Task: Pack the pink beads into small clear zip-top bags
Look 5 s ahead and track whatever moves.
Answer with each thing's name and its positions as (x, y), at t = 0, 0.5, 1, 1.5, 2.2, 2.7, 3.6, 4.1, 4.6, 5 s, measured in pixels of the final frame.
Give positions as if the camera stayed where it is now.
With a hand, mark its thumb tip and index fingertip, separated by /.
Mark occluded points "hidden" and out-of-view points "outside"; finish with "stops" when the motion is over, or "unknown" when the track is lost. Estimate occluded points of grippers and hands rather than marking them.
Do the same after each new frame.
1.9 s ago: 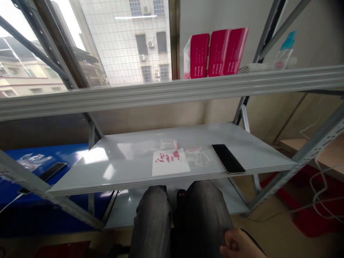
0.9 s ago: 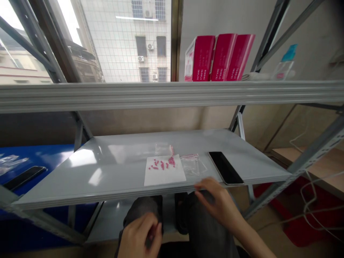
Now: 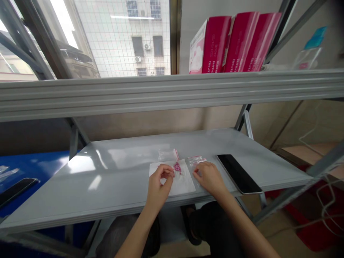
small clear zip-top bag: (196, 168) (197, 171) (168, 176) (170, 181) (174, 205) (176, 205) (173, 195) (172, 194) (168, 193) (169, 195)
left hand: (173, 174)/(174, 174) (172, 175)/(173, 174) (172, 178)/(168, 161) (161, 177)/(157, 164) (179, 197)/(175, 212) (188, 224)/(176, 181) (181, 197)/(172, 183) (179, 196)/(173, 185) (176, 193)/(170, 183) (176, 194)/(169, 184)
right hand: (196, 171)/(195, 173) (199, 165)/(196, 167) (168, 176)/(163, 174) (178, 179)/(181, 184) (174, 203)/(178, 208) (177, 202)/(183, 205) (181, 170)/(184, 174) (174, 182)/(175, 182) (172, 174)/(174, 177) (172, 177)/(173, 176)

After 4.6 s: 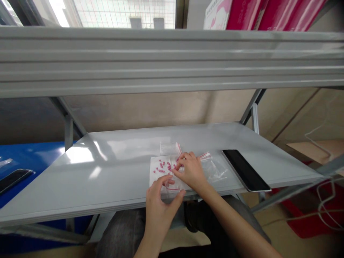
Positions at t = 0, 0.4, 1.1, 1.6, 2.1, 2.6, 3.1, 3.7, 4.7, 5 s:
small clear zip-top bag: (170, 189) (170, 191) (163, 189) (165, 193) (167, 193) (168, 195) (169, 197) (173, 195) (173, 205) (173, 206)
left hand: (179, 189)/(172, 178) (178, 191)/(171, 179) (171, 186)/(163, 177) (175, 189)/(168, 177) (176, 190)/(168, 178) (177, 191)/(169, 179) (179, 191)/(172, 179) (164, 183)/(165, 184) (169, 194)/(170, 201) (167, 193)/(168, 201)
right hand: (173, 169)/(176, 171) (175, 173)/(176, 172) (172, 175)/(172, 173) (173, 175)/(171, 174) (175, 169)/(174, 170) (174, 169)/(173, 170) (173, 183)/(172, 181) (176, 181)/(180, 177) (176, 192)/(175, 194) (179, 189)/(177, 191)

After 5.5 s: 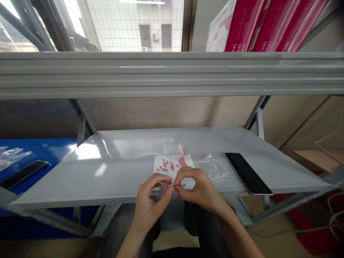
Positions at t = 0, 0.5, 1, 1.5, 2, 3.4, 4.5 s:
small clear zip-top bag: (171, 192) (145, 189) (138, 174) (145, 171) stops
small clear zip-top bag: hidden hidden hidden hidden (208, 165) (178, 177) (185, 186)
left hand: (169, 186)/(171, 185) (146, 175)/(149, 176) (139, 160)/(141, 160) (156, 158)/(156, 150) (208, 176)/(212, 178) (167, 172)/(166, 170) (189, 201)/(180, 176)
right hand: (178, 186)/(176, 187) (156, 170)/(153, 175) (148, 156)/(143, 156) (171, 160)/(168, 160) (212, 161)/(213, 161) (185, 176)/(188, 182) (189, 185)/(193, 189)

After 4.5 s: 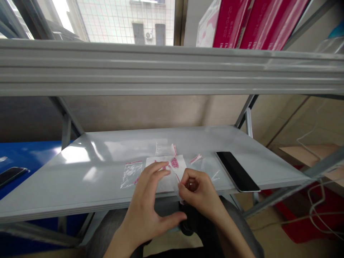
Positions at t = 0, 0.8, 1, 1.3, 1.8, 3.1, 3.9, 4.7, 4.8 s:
small clear zip-top bag: (175, 188) (173, 192) (168, 186) (167, 187) (165, 193) (173, 189) (169, 187) stops
left hand: (179, 203)/(169, 178) (177, 195)/(175, 176) (172, 187)/(170, 171) (170, 185)/(169, 170) (171, 185)/(170, 171) (182, 193)/(177, 178) (178, 190)/(173, 176) (176, 187)/(172, 176) (176, 186)/(172, 176)
right hand: (180, 187)/(184, 190) (181, 183)/(187, 187) (175, 188)/(178, 180) (170, 189)/(165, 191) (168, 188)/(162, 185) (178, 164)/(178, 166) (178, 164)/(177, 165) (177, 164)/(176, 164) (178, 161)/(178, 162)

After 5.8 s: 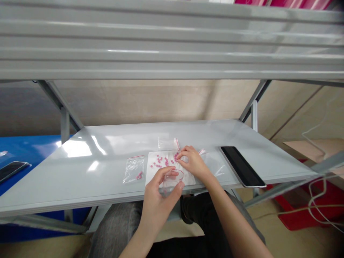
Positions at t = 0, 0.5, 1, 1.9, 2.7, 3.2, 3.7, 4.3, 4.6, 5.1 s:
small clear zip-top bag: (171, 182) (170, 181) (168, 180) (165, 183) (178, 184) (180, 186) (185, 190) (181, 186) (170, 183) (131, 168)
left hand: (179, 181)/(175, 170) (180, 182)/(175, 170) (177, 179)/(171, 168) (174, 182)/(168, 166) (170, 179)/(168, 181) (172, 182)/(174, 188) (177, 186)/(179, 192) (172, 183)/(173, 188) (160, 176)/(162, 180) (125, 153)/(125, 159)
right hand: (178, 160)/(177, 161) (177, 166)/(177, 165) (178, 161)/(178, 162) (175, 179)/(174, 179) (186, 173)/(191, 172) (188, 186)/(181, 169) (186, 183)/(184, 186) (187, 176)/(186, 178) (176, 173)/(180, 178) (137, 155)/(139, 158)

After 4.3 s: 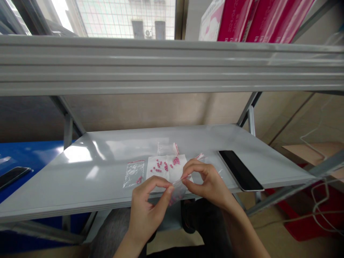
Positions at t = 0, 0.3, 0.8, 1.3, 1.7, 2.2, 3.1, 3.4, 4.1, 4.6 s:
small clear zip-top bag: (178, 189) (168, 186) (131, 172) (137, 170) stops
small clear zip-top bag: hidden hidden hidden hidden (203, 165) (201, 167) (172, 178) (169, 188) (172, 186) (174, 194)
left hand: (171, 186)/(171, 192) (159, 180)/(161, 184) (126, 158)/(125, 164) (137, 158)/(137, 150) (212, 184)/(213, 174) (206, 181)/(208, 180) (168, 171)/(169, 170) (168, 178)/(168, 170) (177, 185)/(173, 199) (174, 187)/(172, 201)
right hand: (184, 180)/(184, 182) (175, 177)/(178, 182) (138, 160)/(139, 163) (166, 151)/(161, 150) (207, 158)/(207, 155) (201, 161)/(202, 161) (179, 170)/(179, 168) (177, 180)/(178, 180) (170, 191)/(176, 191) (170, 196)/(176, 196)

